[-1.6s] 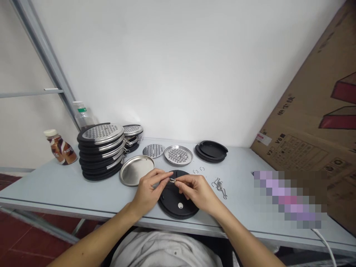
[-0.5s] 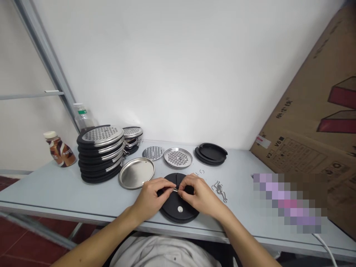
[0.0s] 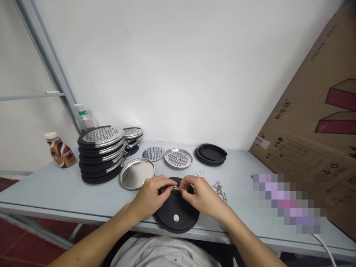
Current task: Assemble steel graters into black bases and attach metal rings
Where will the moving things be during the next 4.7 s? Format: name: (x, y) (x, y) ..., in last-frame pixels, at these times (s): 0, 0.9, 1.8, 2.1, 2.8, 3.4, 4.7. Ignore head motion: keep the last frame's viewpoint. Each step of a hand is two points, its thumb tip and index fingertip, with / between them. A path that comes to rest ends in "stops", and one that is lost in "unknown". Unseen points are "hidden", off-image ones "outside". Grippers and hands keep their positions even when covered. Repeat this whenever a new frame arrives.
small metal ring clip: (176, 188) (178, 180) (177, 181) (177, 180) (177, 181) (178, 181) (181, 182)
left hand: (171, 186)/(179, 186) (174, 179)/(180, 177) (171, 181)/(178, 180) (172, 184)/(181, 182) (172, 185)/(180, 186) (174, 185)/(185, 184) (173, 207)/(180, 197)
right hand: (185, 190)/(181, 192) (185, 181)/(181, 182) (186, 185)/(179, 187) (186, 185)/(180, 188) (185, 185)/(182, 190) (187, 185)/(183, 189) (189, 184)/(183, 180)

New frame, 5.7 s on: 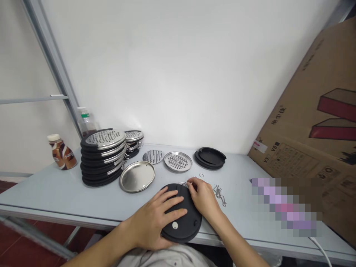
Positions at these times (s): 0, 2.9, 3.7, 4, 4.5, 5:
black base with steel grater fitted: (178, 213) (132, 132) stops
left hand: (176, 243)/(188, 212) (153, 131)/(152, 127) unknown
right hand: (190, 182)/(186, 184) (177, 214)/(175, 189) (177, 214)/(175, 190) (177, 217)/(174, 190) unknown

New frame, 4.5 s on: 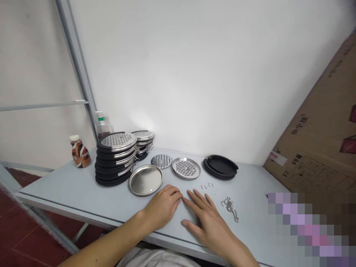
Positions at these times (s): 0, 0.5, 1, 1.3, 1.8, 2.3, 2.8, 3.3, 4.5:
plain round steel tray: (145, 179) (145, 178) (147, 176) (178, 194) (185, 207) stops
flat perforated steel disc: (161, 161) (161, 161) (161, 161) (161, 161) (161, 161) (161, 161) (163, 160) (162, 160) (184, 200)
left hand: (179, 200)/(186, 199) (157, 187)/(156, 189) (158, 183)/(159, 187) (184, 215)/(189, 221) (191, 234)/(190, 230) (191, 242)/(192, 227) (164, 167)/(162, 159) (166, 167)/(161, 160) (179, 215)/(183, 197)

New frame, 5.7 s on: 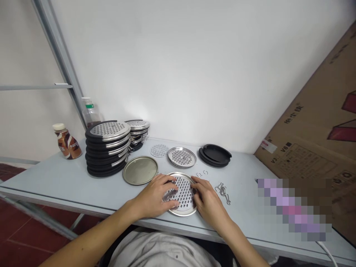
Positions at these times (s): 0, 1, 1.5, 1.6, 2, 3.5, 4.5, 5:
rimmed steel grater lid: (181, 156) (181, 156) (181, 156) (182, 156) (181, 156) (183, 190) stops
left hand: (178, 205)/(180, 192) (178, 206)/(182, 191) (177, 222)/(181, 187) (175, 222)/(179, 184) (174, 220)/(175, 177) (172, 216)/(172, 170) (177, 218)/(176, 177) unknown
right hand: (198, 192)/(189, 188) (199, 193)/(188, 182) (192, 171)/(187, 167) (190, 167)/(184, 166) (189, 167)/(184, 169) unknown

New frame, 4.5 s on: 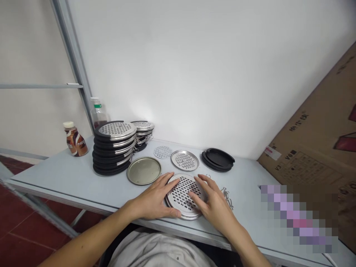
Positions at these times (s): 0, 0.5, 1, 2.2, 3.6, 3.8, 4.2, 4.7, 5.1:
round black base: (219, 157) (219, 157) (219, 157) (219, 157) (219, 157) (219, 157) (218, 157) (218, 156) (226, 145)
right hand: (192, 193)/(193, 178) (186, 217)/(191, 180) (191, 198)/(194, 178) (201, 182)/(192, 183) (196, 189)/(193, 183) (197, 190)/(193, 184) (226, 148)/(228, 146) (227, 149)/(230, 148) (238, 140)/(240, 137)

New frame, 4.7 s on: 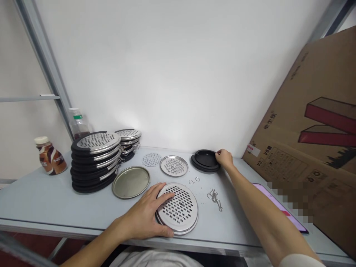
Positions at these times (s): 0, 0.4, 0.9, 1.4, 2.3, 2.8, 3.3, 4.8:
round black base: (207, 159) (212, 147) (215, 184) (208, 194) (186, 202) (182, 205) (177, 206) (177, 200)
left hand: (170, 240)/(173, 194) (171, 240)/(173, 194) (169, 237)/(171, 193) (164, 232)/(168, 191) (166, 230)/(167, 189) (168, 236)/(170, 193) (171, 233)/(171, 190) (160, 197)/(164, 185)
right hand: (215, 151)/(217, 149) (222, 142)/(224, 139) (229, 179)/(235, 176) (217, 193)/(221, 180) (199, 220)/(200, 190) (193, 227)/(195, 189) (187, 229)/(190, 191) (195, 200)/(194, 189)

